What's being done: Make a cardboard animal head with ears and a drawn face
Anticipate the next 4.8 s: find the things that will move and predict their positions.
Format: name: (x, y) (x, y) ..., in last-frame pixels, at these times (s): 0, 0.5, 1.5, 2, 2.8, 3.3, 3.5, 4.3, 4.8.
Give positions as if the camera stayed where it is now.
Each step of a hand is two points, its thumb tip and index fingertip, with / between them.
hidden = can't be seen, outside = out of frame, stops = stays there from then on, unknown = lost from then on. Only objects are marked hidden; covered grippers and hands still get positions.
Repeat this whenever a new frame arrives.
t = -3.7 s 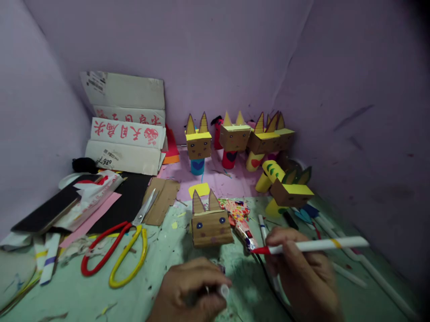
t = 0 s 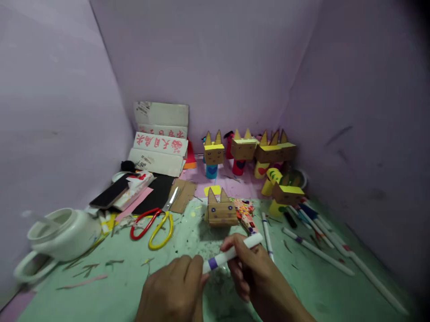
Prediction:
purple-tipped white marker: (232, 253) (252, 268) (247, 209) (248, 209) (277, 210) (253, 212) (254, 213) (251, 216) (250, 215)
purple marker's white cap: (204, 267) (219, 275) (167, 230) stops
left hand: (205, 270)/(210, 269) (212, 274)/(209, 287) (221, 228)/(213, 197) (211, 213)/(211, 201) (211, 216)/(215, 205) (216, 217)/(219, 206) stops
right hand: (233, 235)/(220, 246) (244, 237)/(243, 262) (233, 221)/(240, 202) (237, 214)/(241, 202) (270, 205)/(263, 204) (241, 211)/(237, 214) (240, 212)/(236, 214) (236, 216)/(233, 216) (234, 216)/(232, 216)

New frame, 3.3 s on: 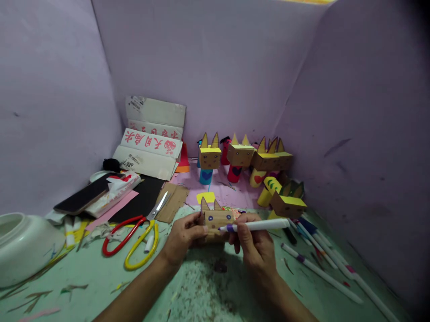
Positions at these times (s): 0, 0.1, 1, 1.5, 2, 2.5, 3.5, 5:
purple-tipped white marker: (255, 225) (256, 226) (252, 230) (251, 229) (250, 230) (250, 231) (265, 228) (269, 228)
right hand: (241, 223)/(235, 227) (239, 224)/(234, 227) (233, 229)/(230, 229) (232, 229)/(229, 229) (232, 229)/(229, 228) (231, 230)/(228, 229) (247, 224)/(244, 226) (252, 224)/(246, 227)

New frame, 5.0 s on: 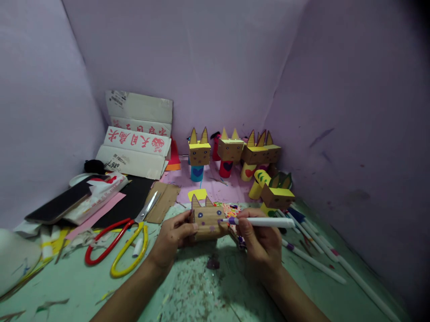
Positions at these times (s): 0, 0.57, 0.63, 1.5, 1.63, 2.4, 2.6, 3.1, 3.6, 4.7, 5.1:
purple-tipped white marker: (258, 222) (257, 222) (254, 222) (255, 227) (252, 227) (256, 226) (264, 226) (256, 230) (248, 232) (248, 231) (250, 229)
right hand: (241, 219)/(236, 222) (238, 219)/(235, 223) (238, 219)/(235, 224) (238, 225)/(233, 230) (235, 226)/(232, 231) (238, 224)/(233, 226) (244, 220)/(239, 216) (239, 228)/(231, 224) (230, 228)/(225, 228) (228, 227)/(225, 230) (232, 223)/(227, 229)

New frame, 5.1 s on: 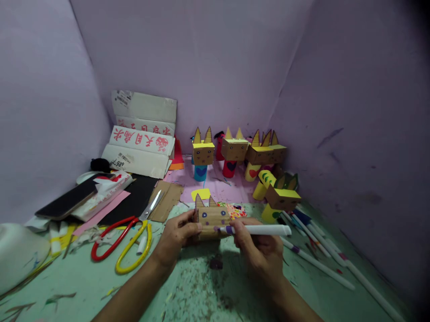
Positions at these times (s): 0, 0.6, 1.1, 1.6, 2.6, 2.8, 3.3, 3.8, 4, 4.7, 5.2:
purple-tipped white marker: (255, 230) (253, 229) (271, 229) (270, 233) (260, 227) (261, 226) (260, 227) (259, 226) (261, 228) (244, 231) (246, 230)
right hand: (236, 224)/(231, 229) (234, 223)/(229, 229) (250, 219)/(242, 224) (250, 224)/(242, 228) (241, 222)/(234, 227) (242, 220)/(235, 226) (241, 221)/(234, 227) (241, 221)/(235, 227) (240, 222)/(233, 227) (226, 228)/(219, 228) (227, 226)/(220, 226)

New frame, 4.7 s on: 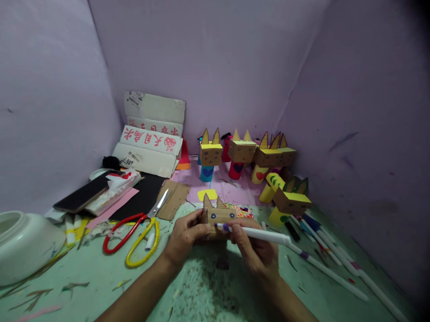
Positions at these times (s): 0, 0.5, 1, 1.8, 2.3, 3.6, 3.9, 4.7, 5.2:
cardboard animal head: (220, 222) (220, 222) (220, 222) (220, 222) (220, 223) (221, 225) (222, 225) (230, 213) (220, 223)
purple-tipped white marker: (253, 233) (254, 231) (255, 232) (253, 232) (252, 221) (243, 229) (244, 229) (258, 221) (244, 225)
right hand: (234, 229)/(228, 228) (235, 226)/(229, 226) (236, 227)/(230, 230) (233, 227)/(227, 227) (228, 236)/(240, 200) (231, 243)/(230, 212) (231, 243)/(232, 212) (231, 232)/(247, 202) (224, 245)/(232, 208)

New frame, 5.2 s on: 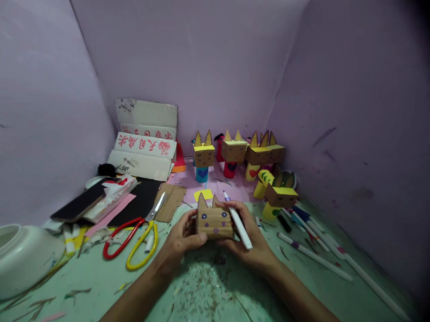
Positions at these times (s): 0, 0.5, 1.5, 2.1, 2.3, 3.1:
purple-tipped white marker: (237, 221) (271, 223) (265, 220) (249, 222) (247, 222) (246, 222)
right hand: (219, 242)/(225, 206) (262, 216)/(245, 216) (241, 216)/(240, 223) (227, 219)/(225, 223) (225, 221)/(224, 224) (223, 220)/(222, 224)

